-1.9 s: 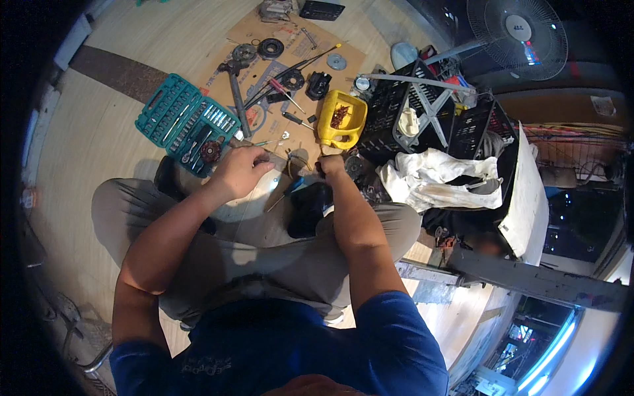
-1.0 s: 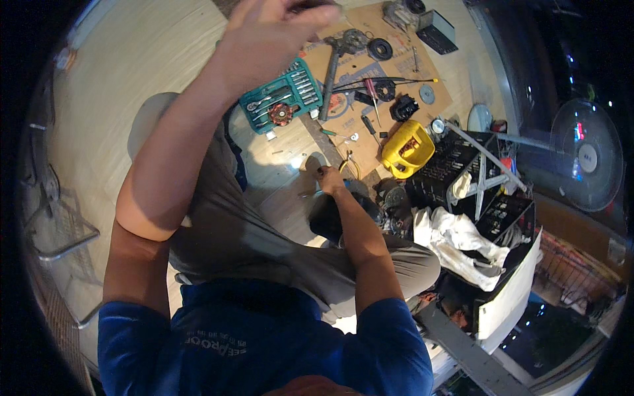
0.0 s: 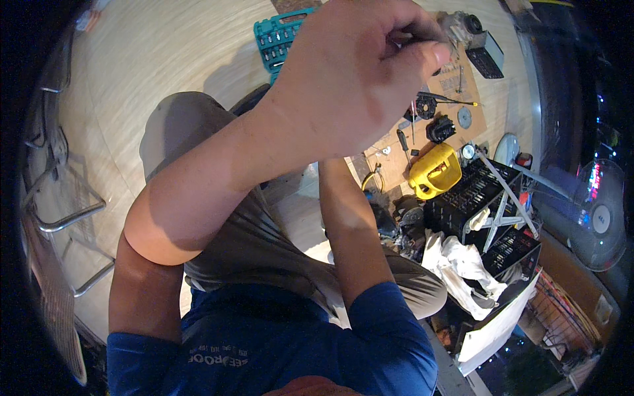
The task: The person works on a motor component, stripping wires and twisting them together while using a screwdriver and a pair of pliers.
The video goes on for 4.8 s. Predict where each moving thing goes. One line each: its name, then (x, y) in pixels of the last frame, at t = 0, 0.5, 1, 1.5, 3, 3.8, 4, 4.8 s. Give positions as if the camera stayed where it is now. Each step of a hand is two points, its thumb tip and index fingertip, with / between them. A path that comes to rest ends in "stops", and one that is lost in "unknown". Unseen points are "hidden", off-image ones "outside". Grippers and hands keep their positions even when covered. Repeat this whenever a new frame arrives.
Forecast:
round motor rotor with copper windings: (351, 127) (372, 137) (437, 176) (452, 166) (428, 110) (420, 76) (403, 42) (415, 78)
thin copper wire strand: hidden hidden hidden hidden (420, 167) hidden hidden (505, 251)
left hand: (458, 55)/(449, 63) (434, 79)/(420, 63) (444, 146)/(448, 167) (449, 135)/(470, 157) (417, 66)/(442, 92) (440, 85)/(416, 38) (389, 1)/(405, 22) (436, 42)/(439, 42)
right hand: (318, 103)/(313, 110) (375, 137)/(375, 128) (451, 188)/(465, 168) (430, 198)/(424, 188) (414, 202)/(412, 197) (463, 254)/(469, 252) (459, 250)/(464, 246) (507, 267)/(512, 263)

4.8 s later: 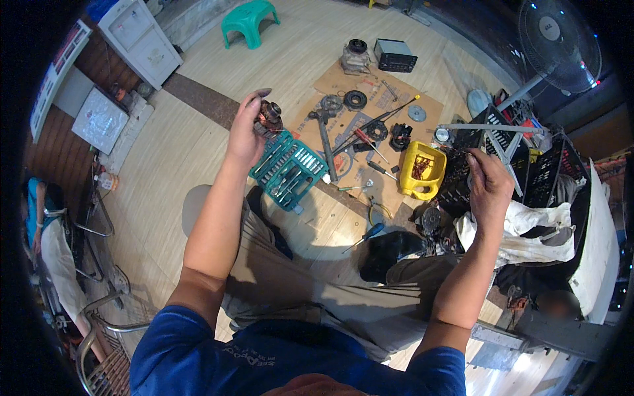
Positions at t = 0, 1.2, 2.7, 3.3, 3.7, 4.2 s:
round motor rotor with copper windings: (267, 118) (202, 108) (310, 160) (305, 165) (315, 168) (317, 153)
thin copper wire strand: (451, 149) (447, 162) (334, 232) (317, 194) (321, 192) hidden
left hand: (253, 98)/(270, 92) (211, 94)/(190, 102) (280, 136)/(322, 138) (280, 139)/(313, 140) (294, 140)/(327, 143) (313, 150)/(313, 130)
right hand: (471, 159)/(473, 151) (500, 189)/(503, 187) (469, 320)/(480, 309) (324, 198)/(316, 193) (324, 194)/(315, 191) (329, 212)/(324, 216)

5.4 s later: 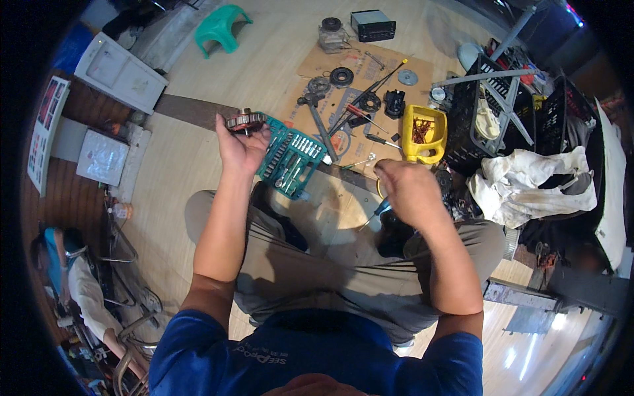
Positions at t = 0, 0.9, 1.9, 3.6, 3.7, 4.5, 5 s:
round motor rotor with copper windings: (246, 123) (232, 114) (272, 132) (271, 134) (273, 138) (241, 122) (243, 124)
left hand: (219, 117)/(248, 112) (234, 105)/(217, 107) (245, 129)/(270, 107) (244, 120)/(270, 111) (251, 118)/(277, 113) (220, 111)/(243, 109) (223, 113)/(244, 105)
right hand: (382, 174)/(386, 176) (434, 192)/(431, 187) (435, 376)/(444, 359) (373, 167)/(367, 164) (391, 146)/(390, 142) (416, 166)/(412, 161) (442, 143)/(441, 133)

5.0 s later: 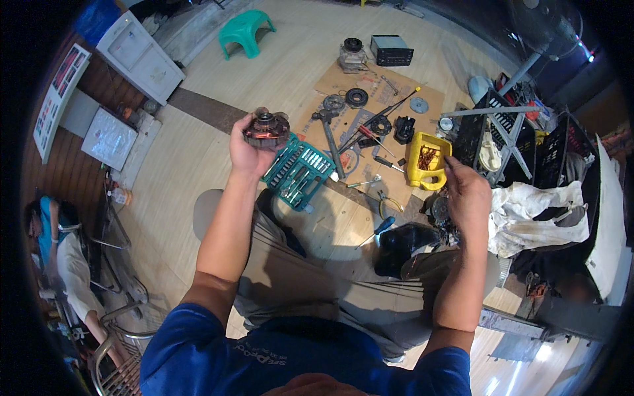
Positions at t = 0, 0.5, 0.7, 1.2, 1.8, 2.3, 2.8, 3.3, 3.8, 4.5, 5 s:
round motor rotor with copper windings: (266, 130) (259, 118) (275, 126) (296, 149) (302, 168) (304, 147) (297, 156) (271, 130) (275, 135) (322, 168) (314, 174)
thin copper wire strand: hidden hidden hidden hidden (325, 184) (311, 208) (360, 164) (387, 204) (410, 241) (363, 223) (318, 205)
left hand: (248, 116)/(270, 112) (239, 109)/(250, 110) (253, 118)/(276, 116) (277, 133)/(296, 123) (289, 158)/(308, 139) (297, 144)/(295, 130) (281, 141)/(299, 132) (252, 119)/(262, 121) (257, 119)/(279, 120) (301, 155)/(323, 141) (302, 159)/(325, 145)
right hand: (449, 170)/(449, 161) (482, 316)/(485, 314) (496, 345)/(496, 348) (472, 330)/(484, 316) (325, 191)/(318, 194) (320, 212)/(319, 211) (381, 162)/(382, 159) (364, 230)/(359, 221) (472, 292)/(470, 292) (459, 346)/(454, 351) (324, 212)/(320, 212)

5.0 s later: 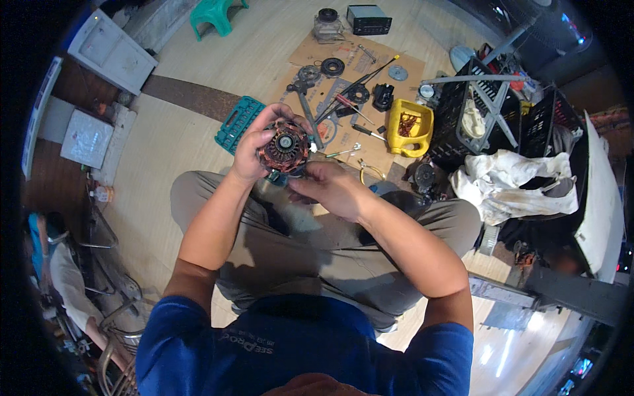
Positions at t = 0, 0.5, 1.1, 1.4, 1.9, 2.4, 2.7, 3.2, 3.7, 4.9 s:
round motor rotor with copper windings: (283, 147) (281, 148) (283, 140) (283, 127) (261, 125) (244, 107) (239, 103) (237, 114) (239, 117) (208, 102)
thin copper wire strand: (291, 178) (306, 162) (313, 150) (321, 147) (332, 142) hidden hidden hidden hidden hidden
left hand: (269, 132)/(294, 115) (266, 131)/(292, 119) (266, 121)/(291, 113) (271, 116)/(277, 112) (244, 109)/(263, 103) (232, 100)/(230, 99) (224, 99)/(223, 96) (217, 99)/(242, 85) (225, 104)/(245, 84) (186, 98)/(205, 87)
right hand: (298, 185)/(294, 185) (309, 167)/(308, 174) (321, 154)/(318, 154) (311, 175)/(308, 172) (355, 149)/(356, 151) (347, 181)/(347, 171) (335, 196)/(332, 187) (399, 139)/(399, 137) (432, 137)/(433, 129) (430, 156)/(429, 151)

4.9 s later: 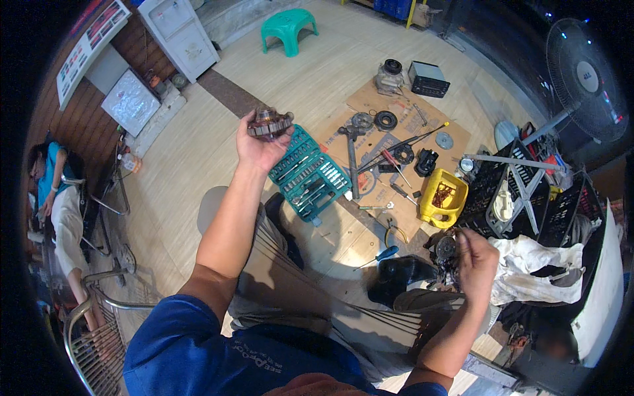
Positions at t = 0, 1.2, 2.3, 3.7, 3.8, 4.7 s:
round motor rotor with copper windings: (269, 124) (277, 121) (322, 161) (309, 143) (305, 142) (284, 145)
left hand: (249, 112)/(271, 108) (261, 117)/(262, 109) (311, 161)/(308, 143) (291, 134)/(295, 124) (285, 132)/(294, 123) (266, 130)/(285, 115)
right hand: (462, 238)/(463, 233) (451, 363)/(452, 362) (342, 195)/(332, 198) (346, 252)/(345, 249) (345, 251)/(343, 246) (411, 221)/(414, 211)

